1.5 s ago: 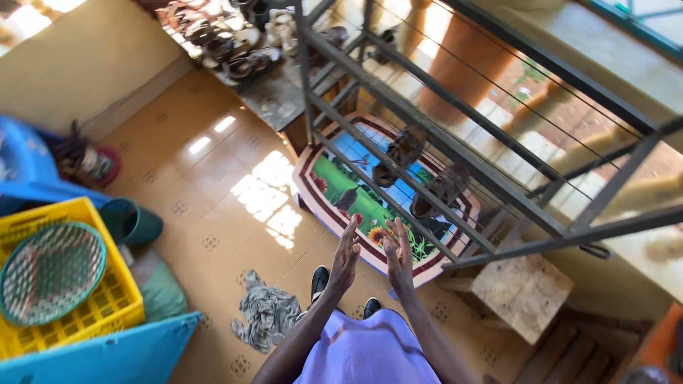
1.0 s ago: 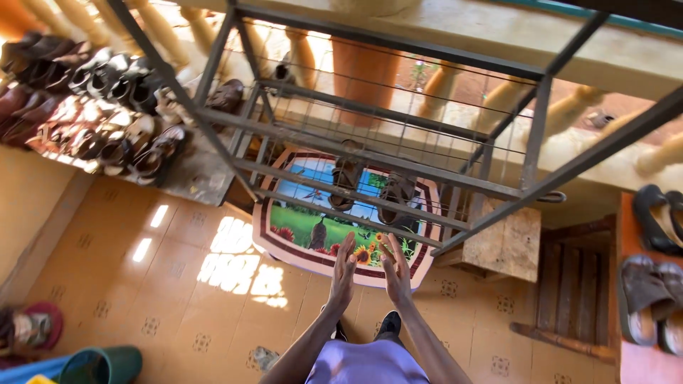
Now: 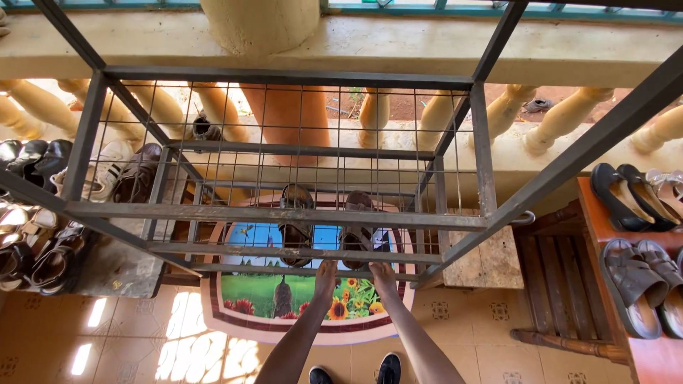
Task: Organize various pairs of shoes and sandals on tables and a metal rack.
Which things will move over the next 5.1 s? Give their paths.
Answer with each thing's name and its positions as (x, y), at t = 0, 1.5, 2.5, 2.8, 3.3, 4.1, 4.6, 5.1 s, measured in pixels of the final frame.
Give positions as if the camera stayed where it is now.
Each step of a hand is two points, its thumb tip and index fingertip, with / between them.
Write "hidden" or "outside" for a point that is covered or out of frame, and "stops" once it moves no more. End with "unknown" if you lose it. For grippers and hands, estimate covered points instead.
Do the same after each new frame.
dark brown closed-toe sandal: (357, 229) (368, 278) (337, 356) outside outside outside outside outside
left hand: (334, 257)/(336, 265) (357, 309)/(346, 283) outside/(323, 353) outside/(279, 382) outside outside outside outside
right hand: (369, 263)/(373, 261) (377, 309)/(389, 277) (368, 371)/(361, 330) outside/(317, 350) outside outside/(150, 359) (105, 368)/(99, 342) (35, 369)/(40, 339)

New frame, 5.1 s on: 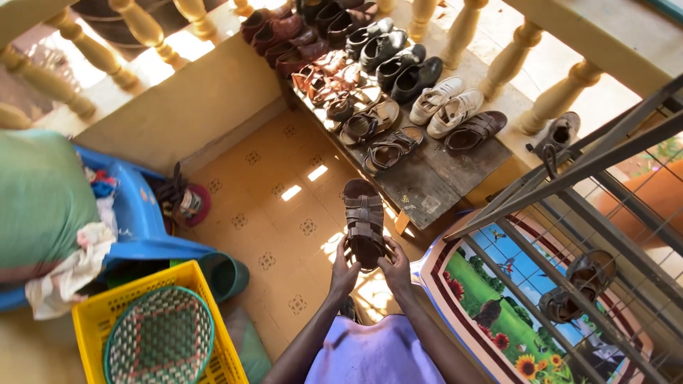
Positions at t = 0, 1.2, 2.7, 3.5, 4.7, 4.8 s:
dark brown closed-toe sandal: (364, 222) (417, 174) (480, 159) (487, 159) stops
left hand: (358, 265)/(346, 234) (389, 199)/(397, 172) (453, 164)/(465, 146) (466, 164)/(473, 148) (444, 169)/(455, 154) (441, 168)/(453, 156)
right hand: (379, 259)/(384, 236) (406, 199)/(427, 195) (465, 173)/(484, 179) (468, 172)/(490, 175) (446, 184)/(475, 187) (441, 188)/(471, 191)

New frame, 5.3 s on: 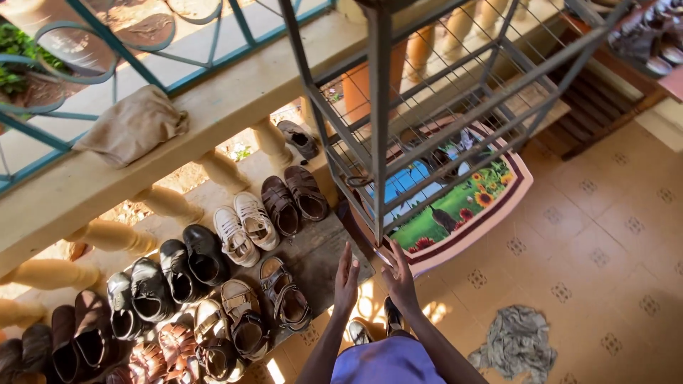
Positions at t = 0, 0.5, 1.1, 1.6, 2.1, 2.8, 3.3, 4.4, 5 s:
left hand: (356, 264)/(346, 244) (412, 267)/(404, 245) (511, 283)/(498, 259) (558, 287)/(548, 262) (580, 247)/(572, 226) (587, 199)/(575, 182) (594, 188)/(573, 175) (534, 176)/(515, 166) (496, 182)/(481, 178)
right hand: (383, 268)/(395, 239) (436, 279)/(453, 255) (533, 306)/(551, 281) (587, 310)/(611, 289) (599, 271)/(625, 251) (601, 223)/(619, 202) (619, 198)/(622, 177) (542, 177)/(536, 155) (519, 173)/(504, 155)

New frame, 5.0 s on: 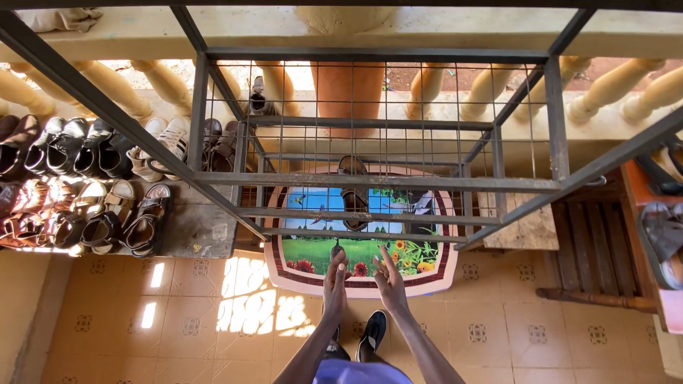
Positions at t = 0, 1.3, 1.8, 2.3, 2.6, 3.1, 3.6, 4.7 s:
brown open-toe sandal with grey straps: (354, 193) (357, 197) (352, 199) (359, 223) (360, 238) (350, 260) (330, 276) (231, 313)
left hand: (341, 266)/(342, 252) (352, 212)/(351, 206) (346, 219)/(348, 214) (346, 247)/(351, 234) (352, 270)/(353, 254) (353, 294)/(342, 279) (337, 309)/(327, 301) (233, 349)/(231, 335)
right hand: (375, 273)/(383, 248) (359, 224)/(371, 213) (357, 221)/(374, 210) (362, 243)/(374, 229) (367, 265)/(376, 249) (370, 288)/(374, 267) (356, 300)/(352, 276) (252, 335)/(255, 306)

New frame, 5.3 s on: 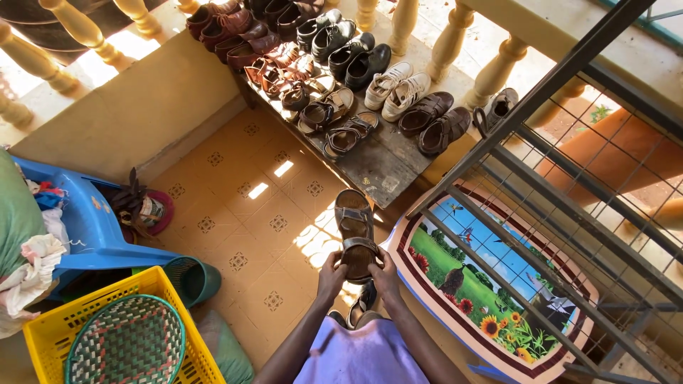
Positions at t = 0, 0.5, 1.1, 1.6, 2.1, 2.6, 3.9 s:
brown open-toe sandal with grey straps: (355, 235) (358, 205) (346, 171) (349, 158) (366, 150) (374, 146) (373, 151)
left hand: (344, 265)/(344, 251) (346, 233)/(347, 223) (326, 190)/(331, 182) (326, 170)/(331, 164) (345, 159)/(348, 153) (353, 154)/(356, 151) (351, 156)/(357, 151)
right hand: (369, 265)/(376, 246) (371, 234)/(378, 218) (347, 200)/(360, 188) (342, 184)/(358, 180) (358, 174)/(376, 174) (366, 168)/(385, 171) (365, 172)/(381, 169)

